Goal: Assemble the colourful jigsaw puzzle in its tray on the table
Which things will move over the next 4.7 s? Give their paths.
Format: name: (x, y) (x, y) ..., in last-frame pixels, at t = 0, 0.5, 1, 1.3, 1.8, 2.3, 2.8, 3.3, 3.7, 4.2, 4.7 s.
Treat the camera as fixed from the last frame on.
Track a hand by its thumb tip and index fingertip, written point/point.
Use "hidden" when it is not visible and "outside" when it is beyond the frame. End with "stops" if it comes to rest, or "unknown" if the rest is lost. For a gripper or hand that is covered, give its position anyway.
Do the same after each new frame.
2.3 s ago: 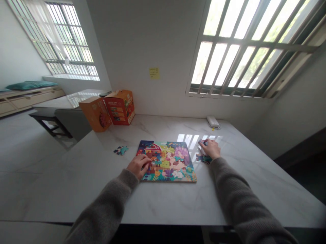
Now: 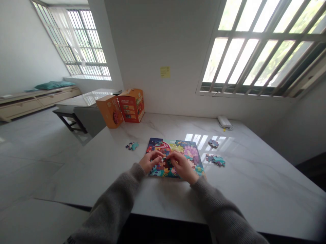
dark green and orange puzzle piece: (166, 161) (163, 153) (164, 154) (163, 155) (174, 152) (163, 147) (160, 150) (166, 153) stops
left hand: (163, 158)/(164, 158) (160, 155)/(154, 157) (161, 157)/(156, 159) (162, 159)/(157, 160) (149, 152)/(152, 151) (153, 158)/(154, 150) (155, 157)/(155, 149) (156, 157)/(158, 150) (152, 154)/(154, 150) stops
right hand: (170, 158)/(167, 159) (172, 156)/(170, 149) (171, 157)/(168, 151) (168, 163)/(165, 153) (174, 155)/(173, 150) (163, 148)/(159, 144) (161, 149)/(158, 148) (173, 150)/(168, 147) (189, 157)/(184, 156) (215, 144)/(215, 140) (213, 145)/(215, 141)

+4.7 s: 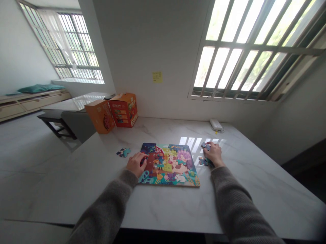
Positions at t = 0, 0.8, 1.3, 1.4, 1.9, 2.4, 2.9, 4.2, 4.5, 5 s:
dark blue puzzle piece: (206, 146) (156, 163) (155, 160) (155, 160) (155, 160) (155, 160) (154, 160) (157, 162) (155, 161) (153, 162)
left hand: (145, 160)/(148, 158) (152, 164)/(153, 160) (152, 161)/(152, 164) (151, 160)/(151, 162) (153, 165)/(153, 162) (155, 165)/(154, 156) (151, 159)/(153, 154) (147, 159)/(149, 158) (152, 161)/(153, 163) (154, 163)/(150, 165)
right hand: (205, 148)/(208, 144) (158, 168)/(157, 157) (160, 160)/(162, 165) (160, 161)/(161, 166) (161, 161)/(164, 162) (162, 159)/(164, 157) (157, 165)/(162, 166) (163, 161)/(163, 156) (160, 163)/(159, 156) (161, 163)/(159, 153)

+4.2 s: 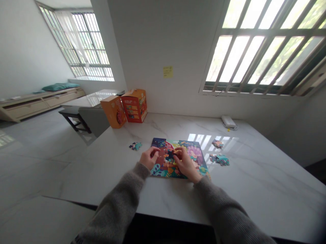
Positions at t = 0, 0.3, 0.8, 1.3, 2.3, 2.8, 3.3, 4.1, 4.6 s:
dark blue puzzle piece: (170, 155) (169, 155) (167, 155) (171, 149) (169, 155) (171, 157) (169, 162) (167, 158) (169, 157)
left hand: (158, 152)/(160, 152) (164, 155)/(164, 157) (166, 156)/(161, 158) (159, 149)/(159, 152) (159, 157)/(163, 157) (155, 151)/(158, 150) (160, 158)/(163, 159) (166, 157)/(165, 152) (167, 161)/(167, 154)
right hand: (174, 156)/(174, 151) (172, 157)/(170, 151) (173, 157)/(171, 148) (176, 154)/(173, 145) (173, 160)/(170, 158) (177, 159)/(173, 153) (174, 166)/(170, 160) (170, 161)/(166, 154) (173, 155)/(175, 158)

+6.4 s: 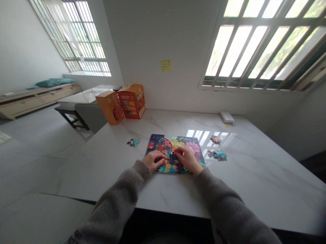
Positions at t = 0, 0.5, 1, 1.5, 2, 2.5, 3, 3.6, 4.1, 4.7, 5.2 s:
orange puzzle piece: (215, 140) (215, 140) (215, 140) (215, 140) (216, 139) (174, 146) (174, 146) (168, 150) (168, 151) (174, 152) (168, 156)
left hand: (164, 160)/(167, 160) (164, 160)/(167, 161) (163, 157)/(165, 157) (161, 156)/(164, 155) (161, 156)/(163, 156) (162, 150)/(163, 146) (157, 148)/(159, 143) (157, 156)/(161, 152) stops
right hand: (176, 153)/(174, 153) (177, 153)/(173, 152) (177, 150)/(175, 149) (196, 143)/(193, 143) (216, 141)/(218, 140) (176, 153)/(173, 142) (176, 152)/(173, 146) (170, 155)/(168, 153) (170, 154)/(168, 153) (176, 155)/(173, 154) (170, 161)/(166, 159)

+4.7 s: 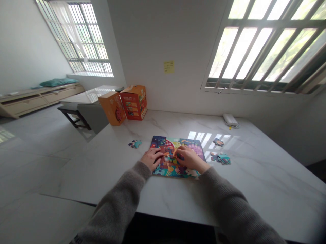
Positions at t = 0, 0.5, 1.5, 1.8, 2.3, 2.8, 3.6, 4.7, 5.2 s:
dark blue puzzle piece: hidden hidden (183, 159) (182, 158) (180, 157) (180, 155) (178, 159) (205, 166) (206, 168)
orange puzzle piece: (176, 155) (170, 159) (172, 160) (172, 160) (172, 160) (172, 160) hidden hidden hidden
right hand: (178, 158)/(175, 156) (172, 164)/(168, 162) (184, 164)/(180, 157) (185, 164)/(183, 159) (185, 157)/(183, 155) (184, 153)/(182, 152) (181, 158)/(180, 157) (211, 162)/(207, 159) (219, 144)/(218, 142)

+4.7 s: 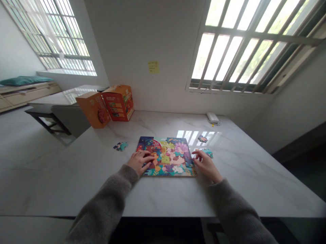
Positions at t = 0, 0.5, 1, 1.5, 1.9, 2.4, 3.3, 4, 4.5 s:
navy and red puzzle piece: (203, 138) (201, 138) (203, 139) (157, 150) (149, 151) (152, 152) (158, 139) stops
left hand: (150, 163)/(154, 159) (149, 162)/(154, 159) (149, 162)/(153, 158) (150, 153)/(150, 152) (148, 151)/(147, 153) (151, 153)/(151, 154) (148, 143)/(153, 141) (152, 146)/(156, 141) (153, 147)/(156, 142)
right hand: (195, 158)/(192, 155) (203, 140)/(202, 139) (204, 140)/(204, 134) (159, 155)/(156, 146) (153, 162)/(151, 156) (157, 161)/(154, 158) (160, 142)/(158, 139) (160, 142)/(156, 140) (159, 141)/(157, 141)

